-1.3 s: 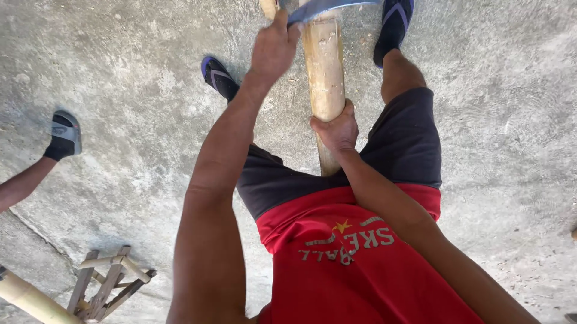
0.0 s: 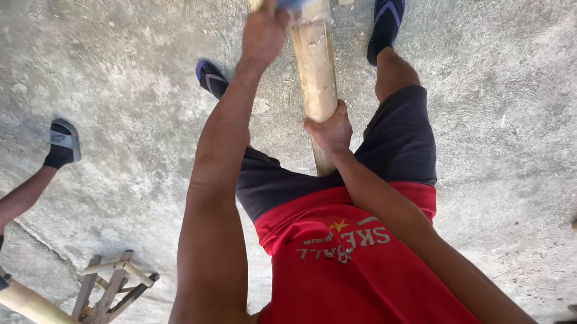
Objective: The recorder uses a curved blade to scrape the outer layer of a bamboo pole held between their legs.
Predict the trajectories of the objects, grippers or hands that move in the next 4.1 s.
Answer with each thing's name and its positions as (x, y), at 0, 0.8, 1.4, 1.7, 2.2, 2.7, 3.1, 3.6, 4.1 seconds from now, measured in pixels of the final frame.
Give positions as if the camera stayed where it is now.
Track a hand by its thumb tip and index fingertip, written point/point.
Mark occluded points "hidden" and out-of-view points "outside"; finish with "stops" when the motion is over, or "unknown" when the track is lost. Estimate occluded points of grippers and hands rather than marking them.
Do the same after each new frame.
curved metal blade: (293, 3) (283, 1) (293, 8) (313, 12) (313, 8) (314, 10) (286, 3) (299, 7) (309, 8)
left hand: (285, 8)/(277, 4) (293, 20)/(288, 26) (290, 13)/(284, 19) (294, 18)/(285, 20) (297, 16)/(286, 15) (296, 13)/(286, 17) (295, 20)/(287, 15) (295, 15)/(286, 11) (296, 15)/(287, 10)

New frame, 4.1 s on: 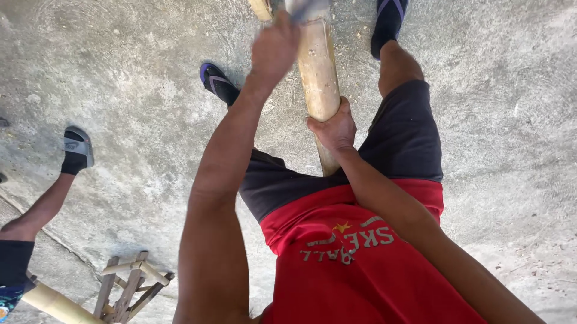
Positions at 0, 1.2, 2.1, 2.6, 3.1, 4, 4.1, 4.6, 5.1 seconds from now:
curved metal blade: (307, 6) (282, 2) (338, 23) (320, 5) (322, 4) (335, 28) (288, 4) (281, 1) (293, 2)
left hand: (294, 15)/(285, 10) (291, 20)/(286, 14) (297, 28)/(293, 25) (295, 20)/(288, 16) (287, 19)/(281, 11) (301, 34)/(294, 38) (292, 17)/(284, 20) (296, 20)/(287, 19) (298, 15)/(287, 15)

